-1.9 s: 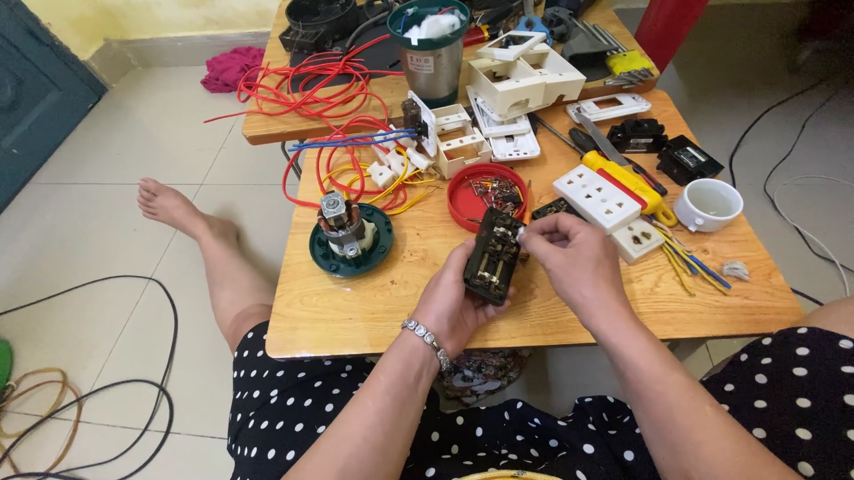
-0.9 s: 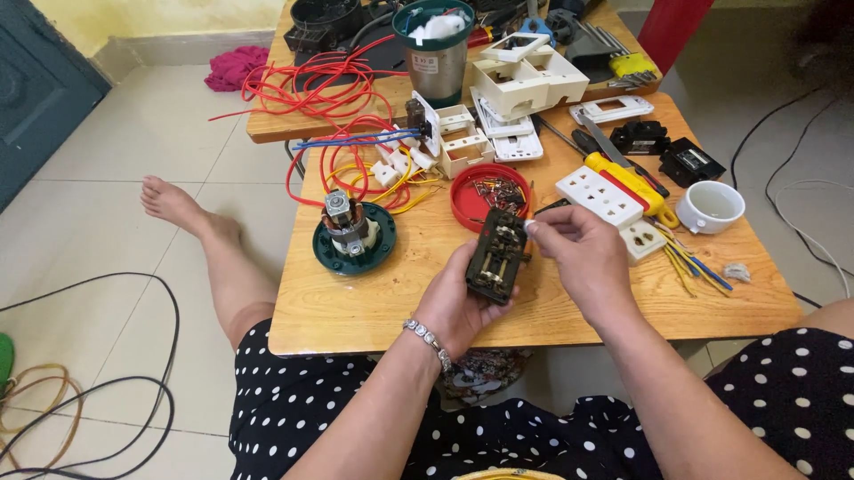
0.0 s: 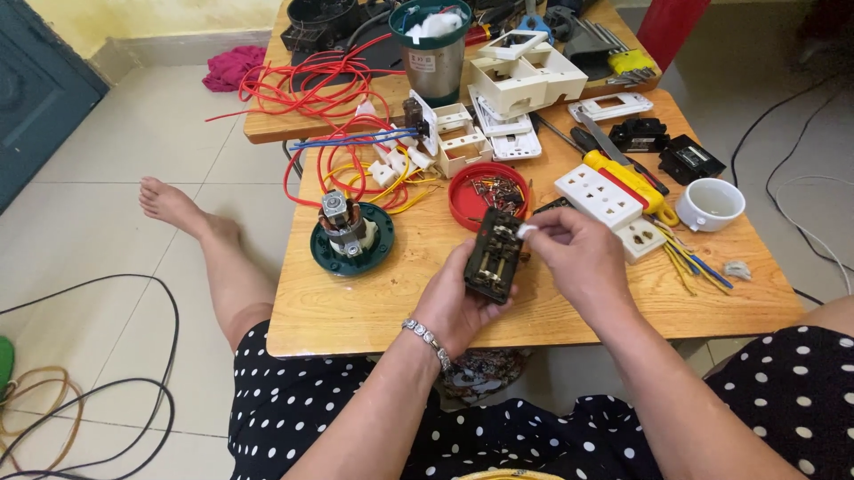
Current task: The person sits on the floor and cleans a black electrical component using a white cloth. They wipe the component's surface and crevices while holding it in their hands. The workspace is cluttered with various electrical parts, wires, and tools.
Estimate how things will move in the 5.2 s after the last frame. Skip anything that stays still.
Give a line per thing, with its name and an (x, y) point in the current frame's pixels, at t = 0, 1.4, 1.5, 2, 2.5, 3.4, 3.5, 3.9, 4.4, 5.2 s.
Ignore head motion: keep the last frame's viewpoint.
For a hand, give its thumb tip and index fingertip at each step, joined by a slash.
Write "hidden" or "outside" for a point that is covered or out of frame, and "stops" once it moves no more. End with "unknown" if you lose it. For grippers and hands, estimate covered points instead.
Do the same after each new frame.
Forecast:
black rectangular electrical component: (494, 255) (480, 246) (480, 243) (476, 238) (461, 221) stops
small white cloth wad: (524, 232) (501, 254) (497, 254) (486, 256) (507, 243) (501, 246) stops
left hand: (470, 233)/(495, 255) (459, 225)/(479, 245) (457, 224)/(477, 243) (453, 217)/(471, 233) (449, 212)/(463, 216) (467, 217)/(464, 199) (466, 219)/(465, 202) (465, 221)/(464, 204) (441, 222)/(450, 213) (443, 220)/(455, 213)
right hand: (530, 242)/(530, 230) (507, 262)/(505, 252) (505, 264)/(503, 253) (494, 266)/(493, 259) (514, 254)/(514, 242) (506, 254)/(505, 247) (508, 251)/(506, 243) (507, 252)/(507, 247) (508, 244)/(507, 231) (504, 250)/(503, 242)

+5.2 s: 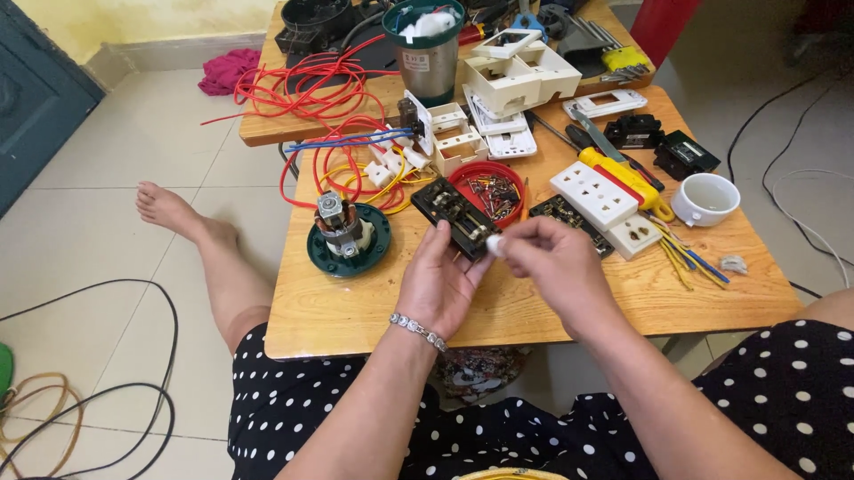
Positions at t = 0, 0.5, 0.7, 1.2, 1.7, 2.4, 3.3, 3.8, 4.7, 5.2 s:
black rectangular electrical component: (455, 217) (451, 213) (459, 218) (478, 234) (481, 242) (481, 243) (487, 250) stops
small white cloth wad: (495, 244) (496, 244) (509, 240) (532, 227) (541, 227) (522, 227) (516, 218) (519, 222) (508, 237) (502, 236)
left hand: (440, 220)/(452, 213) (454, 222)/(448, 206) (444, 213)/(446, 210) (423, 212)/(465, 228) (444, 230)/(469, 237) (464, 246)/(471, 220) (471, 246)/(468, 221) stops
right hand: (501, 249)/(500, 241) (503, 246)/(496, 233) (515, 241)/(511, 230) (540, 226)/(535, 220) (550, 226)/(545, 218) (531, 230)/(527, 223) (521, 216)/(523, 215) (525, 220)/(526, 219) (516, 240)/(516, 232) (511, 247)/(508, 236)

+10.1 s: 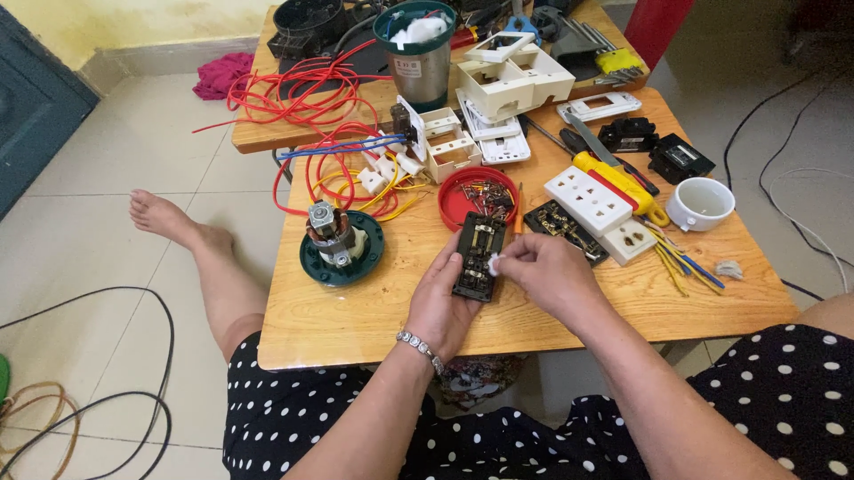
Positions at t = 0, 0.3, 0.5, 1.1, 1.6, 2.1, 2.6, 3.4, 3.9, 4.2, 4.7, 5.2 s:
small white cloth wad: (495, 264) (494, 265) (488, 275) (490, 271) (489, 276) (492, 285) (483, 289) (499, 244) (494, 234) (499, 226) (489, 244) (506, 237)
left hand: (457, 252)/(461, 228) (454, 253)/(460, 228) (454, 253)/(458, 230) (454, 254)/(457, 231) (458, 256)/(457, 229) (455, 254)/(453, 227) (446, 250)/(445, 228) (444, 248)/(447, 225) (462, 227)/(491, 241) (459, 241)/(504, 247) (467, 245)/(505, 258) (459, 245)/(496, 259)
right hand: (501, 270)/(506, 265) (501, 271)/(505, 266) (497, 284)/(497, 278) (497, 279)/(497, 270) (495, 282)/(495, 275) (498, 290)/(496, 281) (491, 296)/(490, 290) (508, 249)/(505, 242) (503, 236)/(502, 231) (506, 233)/(508, 224) (497, 248)/(498, 244) (517, 245)/(517, 239)

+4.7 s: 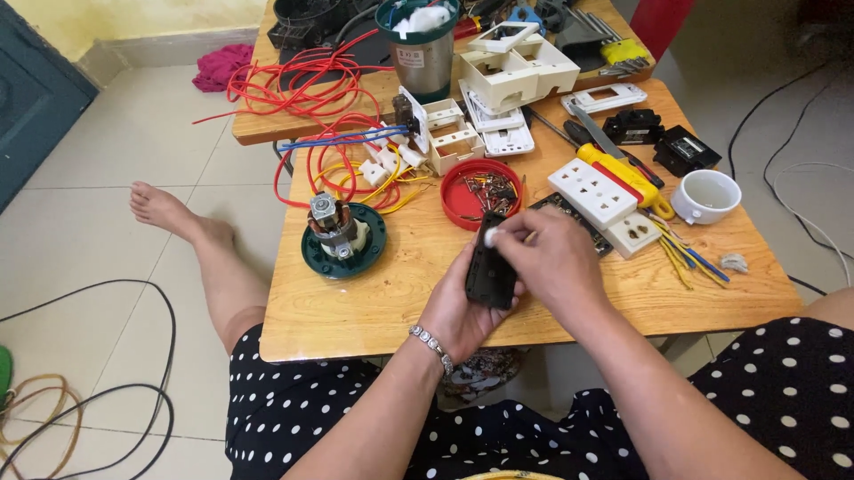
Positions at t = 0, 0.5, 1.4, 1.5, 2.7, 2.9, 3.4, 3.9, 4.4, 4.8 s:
black rectangular electrical component: (490, 263) (488, 259) (500, 265) (499, 265) (496, 260) (498, 261) (498, 258) (497, 262) (504, 262) (509, 252)
small white cloth wad: (491, 237) (509, 230) (505, 223) (506, 221) (509, 223) (507, 223) (512, 218) (500, 222) (511, 225) (521, 218)
left hand: (469, 238)/(508, 252) (461, 239)/(498, 253) (476, 243)/(498, 229) (476, 242)/(497, 227) (472, 238)/(486, 220) (476, 239)/(487, 220) (473, 239)/(482, 217) (473, 242)/(480, 218) (485, 246)/(478, 218) (496, 246)/(478, 215)
right hand: (499, 241)/(500, 238) (520, 239)/(520, 233) (510, 229)/(516, 228) (512, 228)/(522, 226) (515, 231)/(517, 225) (513, 230)/(515, 225) (519, 227)/(526, 219) (511, 232)/(504, 222) (517, 235)/(516, 232) (529, 222)/(529, 210)

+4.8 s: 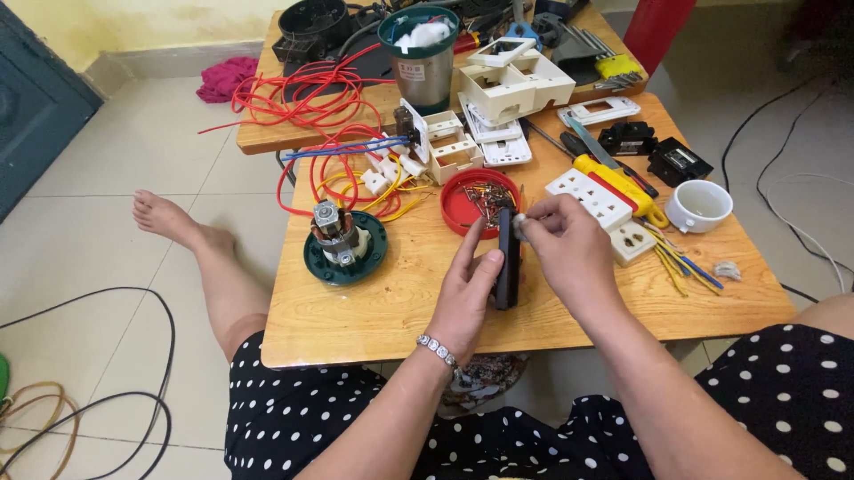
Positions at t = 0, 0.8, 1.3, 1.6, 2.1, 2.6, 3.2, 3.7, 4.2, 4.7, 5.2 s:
black rectangular electrical component: (507, 259) (493, 254) (495, 256) (496, 257) (498, 257) (484, 249) (479, 252) (474, 249) (481, 256) stops
small white cloth wad: (519, 225) (502, 242) (503, 246) (506, 237) (511, 232) (522, 228) (494, 244) (481, 278) (490, 241) (489, 239) (483, 250)
left hand: (494, 253)/(477, 222) (492, 254)/(476, 230) (497, 254)/(483, 230) (497, 254)/(485, 229) (496, 256)/(484, 231) (467, 238)/(472, 226) (456, 237)/(475, 243) (453, 234)/(471, 244) (467, 237)/(482, 240) stops
right hand: (527, 229)/(527, 218) (508, 252)/(505, 242) (513, 258)/(511, 251) (512, 248)/(512, 240) (516, 245)/(516, 233) (527, 235)/(527, 227) (502, 247)/(501, 244) (491, 281)/(488, 280) (494, 248)/(493, 241) (502, 252)/(493, 239) (489, 259)/(485, 247)

